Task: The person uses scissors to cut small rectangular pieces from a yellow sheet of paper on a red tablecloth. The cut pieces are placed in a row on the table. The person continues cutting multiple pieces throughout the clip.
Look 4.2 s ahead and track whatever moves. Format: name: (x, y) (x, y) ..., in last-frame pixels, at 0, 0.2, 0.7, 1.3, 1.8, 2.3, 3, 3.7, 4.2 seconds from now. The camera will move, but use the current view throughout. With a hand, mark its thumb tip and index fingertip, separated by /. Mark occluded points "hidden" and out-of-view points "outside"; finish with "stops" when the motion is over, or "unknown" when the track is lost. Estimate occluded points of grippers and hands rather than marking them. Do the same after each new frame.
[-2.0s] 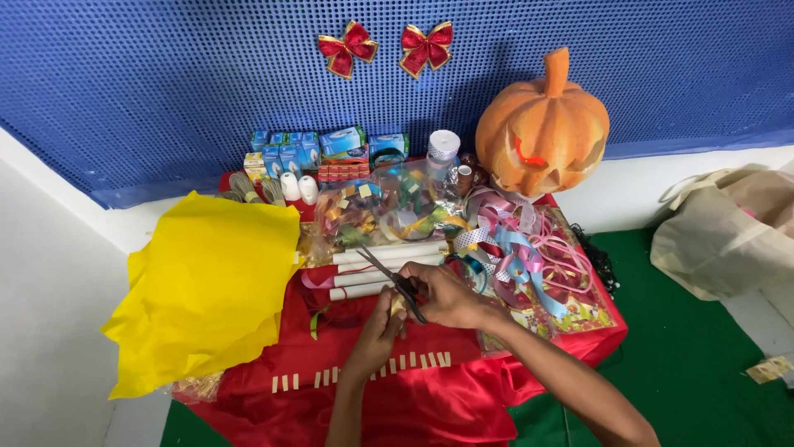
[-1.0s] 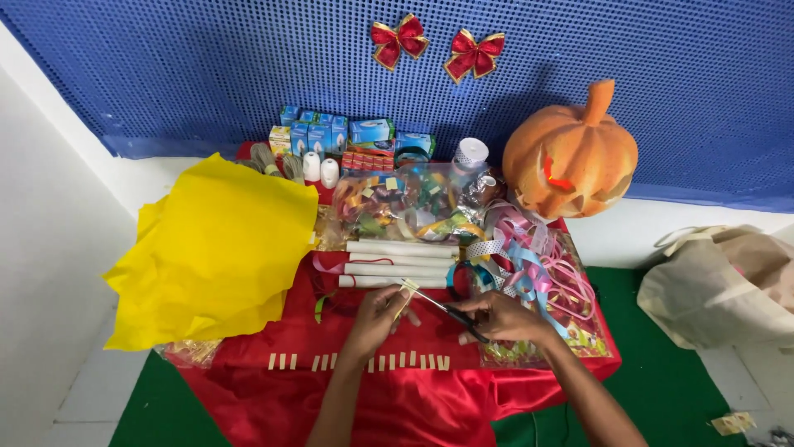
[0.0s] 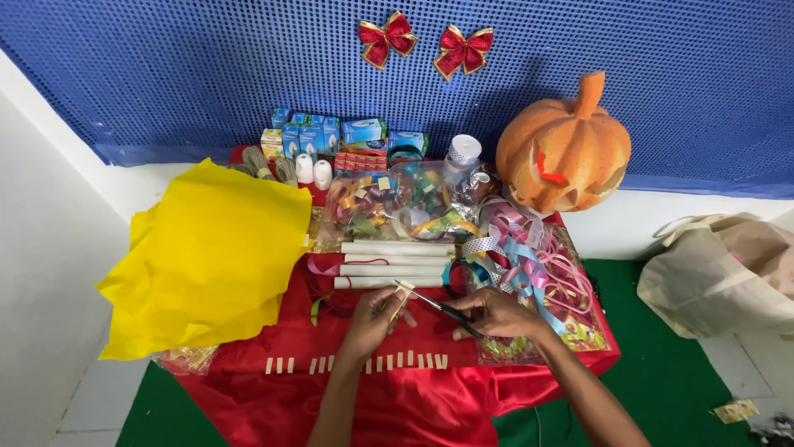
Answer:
black-handled scissors: (443, 308) (443, 308) (442, 308) (444, 312) (462, 282) (448, 266) (442, 336) (461, 306) (424, 268)
roll of pale yellow tape: (398, 303) (397, 303) (396, 305) (373, 292) (373, 287) (383, 290) (370, 290) (375, 298) (399, 301)
small pale yellow strip: hidden hidden hidden (403, 296) (405, 286) (416, 290) (453, 363) stops
left hand: (402, 293)/(414, 303) (401, 293)/(415, 301) (402, 294)/(409, 308) (400, 300)/(397, 279) (401, 288)/(391, 273) (412, 292)/(402, 277) (379, 277)/(382, 267) (379, 288)/(389, 276) (400, 304)/(416, 293)
right hand: (452, 337)/(446, 323) (452, 336)/(447, 323) (453, 333)/(445, 317) (469, 327)/(449, 307) (438, 303)/(445, 289) (420, 288)/(428, 270) (457, 359)/(446, 339) (454, 338)/(457, 322) (413, 297)/(422, 272)

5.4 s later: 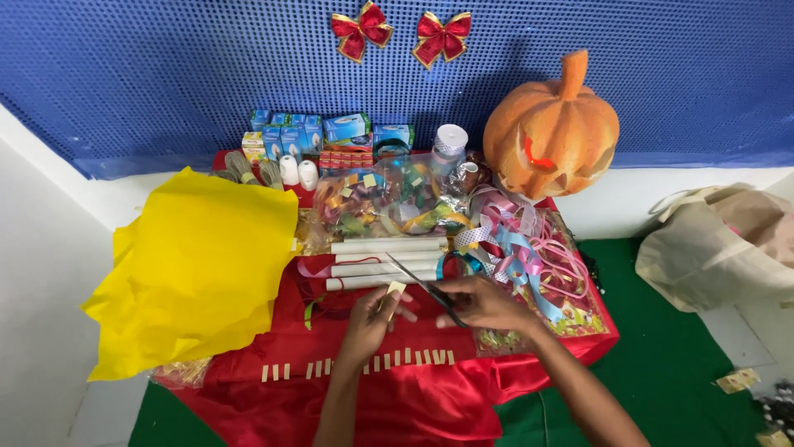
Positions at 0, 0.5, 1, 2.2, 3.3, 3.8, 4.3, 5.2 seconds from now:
black-handled scissors: (429, 289) (438, 306) (438, 306) (439, 307) (439, 303) (440, 300) (428, 276) (426, 301)
roll of pale yellow tape: (391, 299) (392, 300) (392, 300) (391, 301) (387, 305) (388, 305) (401, 320) (403, 326)
small pale yellow strip: hidden hidden hidden hidden hidden (398, 291) (415, 308) (416, 318)
left hand: (398, 294)/(411, 302) (398, 296)/(410, 299) (400, 294)/(410, 301) (400, 292)/(407, 304) (398, 298)/(409, 308) (391, 294)/(405, 308) (411, 314)/(420, 326) (417, 321)/(418, 338)
right hand: (439, 327)/(424, 290) (454, 338)/(444, 318) (451, 333)/(442, 319) (453, 335)/(446, 321) (452, 322)/(443, 305) (458, 319)/(446, 307) (421, 303)/(413, 287) (424, 311)/(414, 297)

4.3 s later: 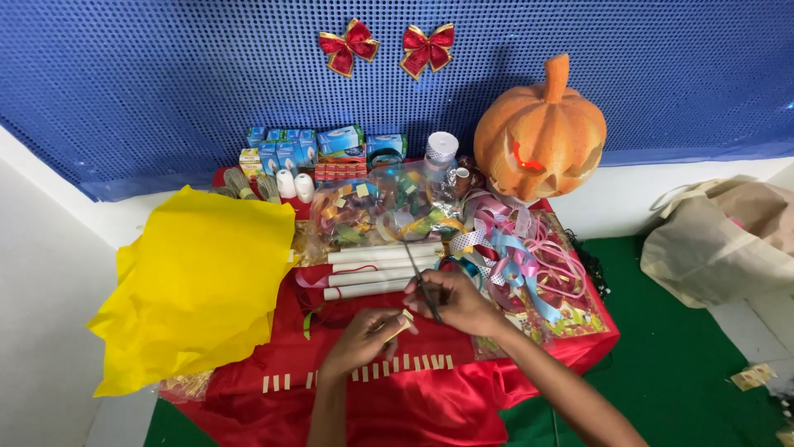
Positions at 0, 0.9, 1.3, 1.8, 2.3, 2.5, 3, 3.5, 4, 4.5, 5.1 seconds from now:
black-handled scissors: (421, 283) (420, 307) (469, 326) (464, 336) (453, 295) (402, 273) (380, 277) (386, 275) (388, 269) (424, 299) (425, 303)
roll of pale yellow tape: (396, 328) (398, 333) (377, 310) (378, 309) (384, 308) (386, 307) (384, 311) (385, 305) stops
small pale yellow strip: (408, 315) (410, 325) (456, 353) stops
left hand: (405, 321)/(415, 333) (411, 328)/(414, 345) (381, 297)/(399, 305) (381, 296)/(399, 302) (388, 306)/(405, 295) (393, 302)/(405, 293) (389, 304)/(381, 278) (395, 301)/(402, 287) (393, 299)/(403, 305) (380, 291)/(395, 297) (386, 295)/(398, 302)
right hand: (414, 310)/(406, 294) (418, 318)/(408, 304) (457, 348)/(457, 338) (457, 356)/(464, 336) (438, 308)/(441, 289) (398, 293)/(400, 273) (393, 291)/(381, 274) (396, 305)/(389, 290) (395, 296)/(390, 281) (439, 335)/(430, 304) (442, 332)/(429, 307)

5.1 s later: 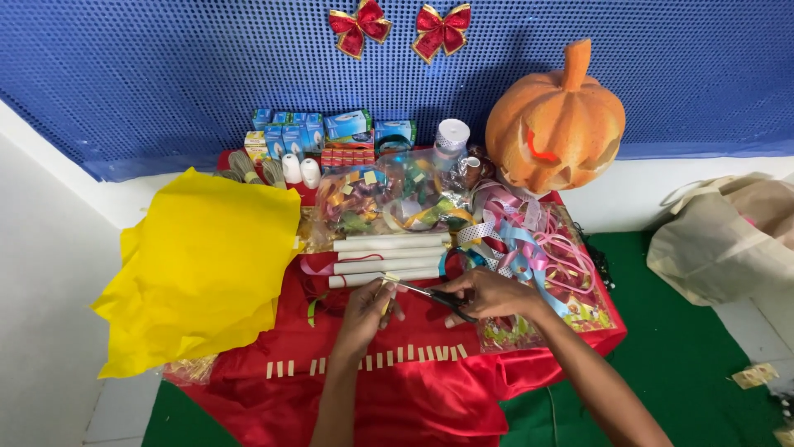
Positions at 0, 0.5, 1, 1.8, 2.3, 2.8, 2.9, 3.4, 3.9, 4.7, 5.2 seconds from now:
black-handled scissors: (432, 294) (430, 294) (430, 295) (431, 294) (431, 296) (434, 294) (433, 293) (438, 289) (416, 275) (413, 281) (416, 304)
roll of pale yellow tape: (386, 296) (385, 295) (385, 297) (384, 296) (383, 297) (380, 300) (379, 301) (377, 303) (391, 317) (394, 321) (397, 325)
small pale yellow strip: hidden hidden hidden hidden hidden (388, 286) (388, 286) (386, 288) (405, 304) (407, 311) (410, 315)
left hand: (392, 285)/(404, 292) (391, 285)/(404, 289) (390, 283)/(402, 289) (388, 281)/(400, 291) (387, 282)/(397, 294) (387, 286)/(399, 296) (388, 288)/(402, 299) (383, 291)/(397, 306) (405, 308)/(411, 329) (409, 309)/(413, 333) (412, 317)/(394, 343)
right hand: (448, 324)/(435, 298) (444, 321)/(433, 299) (443, 324)/(434, 304) (446, 321)/(432, 301) (444, 324)/(432, 305) (445, 319)/(434, 297) (458, 308)/(436, 291) (446, 322)/(438, 295) (407, 305)/(402, 289) (408, 310)/(398, 293) (420, 309)/(404, 300)

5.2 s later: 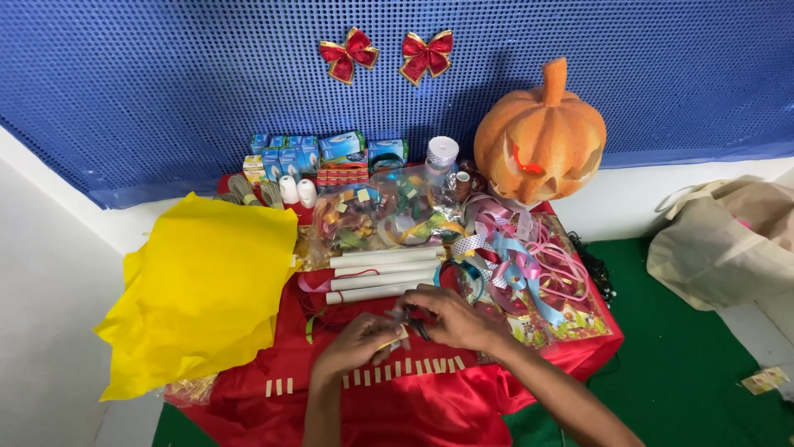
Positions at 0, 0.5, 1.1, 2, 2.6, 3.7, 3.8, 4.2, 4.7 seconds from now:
black-handled scissors: (411, 317) (459, 326) (468, 343) (484, 282) (427, 283) (383, 279) (387, 271) (427, 299) (424, 312)
roll of pale yellow tape: (393, 338) (386, 333) (386, 323) (382, 314) (379, 310) (380, 308) (384, 308) (374, 304) (374, 304)
small pale yellow strip: (403, 327) (450, 345) (468, 361) stops
left hand: (407, 330)/(391, 356) (394, 326)/(401, 345) (391, 315)/(405, 330) (386, 302)/(403, 311) (383, 310)/(396, 302) (392, 304)/(401, 289) (396, 306)/(405, 317) (377, 294)/(391, 301) (379, 296)/(390, 302)
right hand: (415, 321)/(399, 313) (448, 340)/(442, 329) (470, 359)/(471, 339) (491, 308)/(499, 271) (409, 306)/(415, 279) (397, 310)/(391, 293) (400, 302)/(393, 286) (420, 332)/(427, 315) (435, 343)/(434, 324)

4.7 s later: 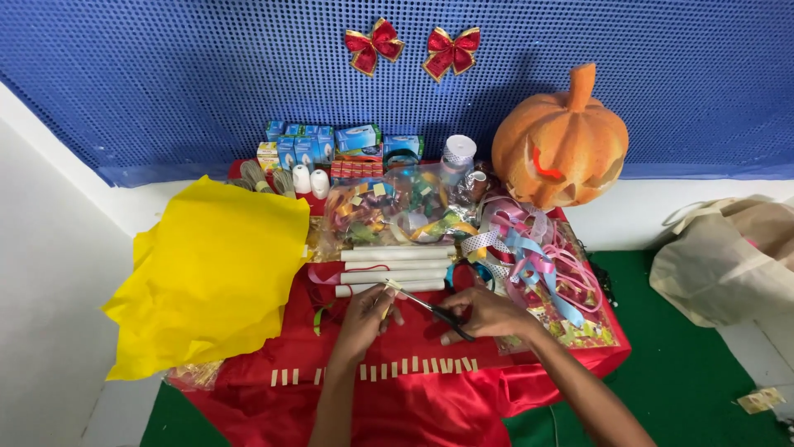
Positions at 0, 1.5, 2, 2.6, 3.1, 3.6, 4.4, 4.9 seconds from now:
black-handled scissors: (434, 310) (435, 310) (437, 303) (436, 309) (452, 274) (438, 273) (465, 351) (460, 355)
roll of pale yellow tape: (386, 299) (387, 304) (368, 296) stops
small pale yellow strip: hidden hidden (376, 284) (396, 299) (397, 288) (412, 288) (485, 364) (485, 364)
left hand: (391, 292)/(401, 299) (393, 292)/(403, 303) (378, 289)/(388, 292) (392, 299)/(391, 282) (395, 288)/(387, 277) (402, 290)/(395, 283) (378, 283)/(382, 270) (379, 288)/(385, 273)
right hand: (444, 343)/(443, 323) (440, 343)/(449, 329) (442, 325)/(453, 317) (463, 323)/(451, 310) (421, 298)/(428, 283) (416, 286)/(420, 275) (483, 361)/(472, 345) (493, 357)/(463, 343)

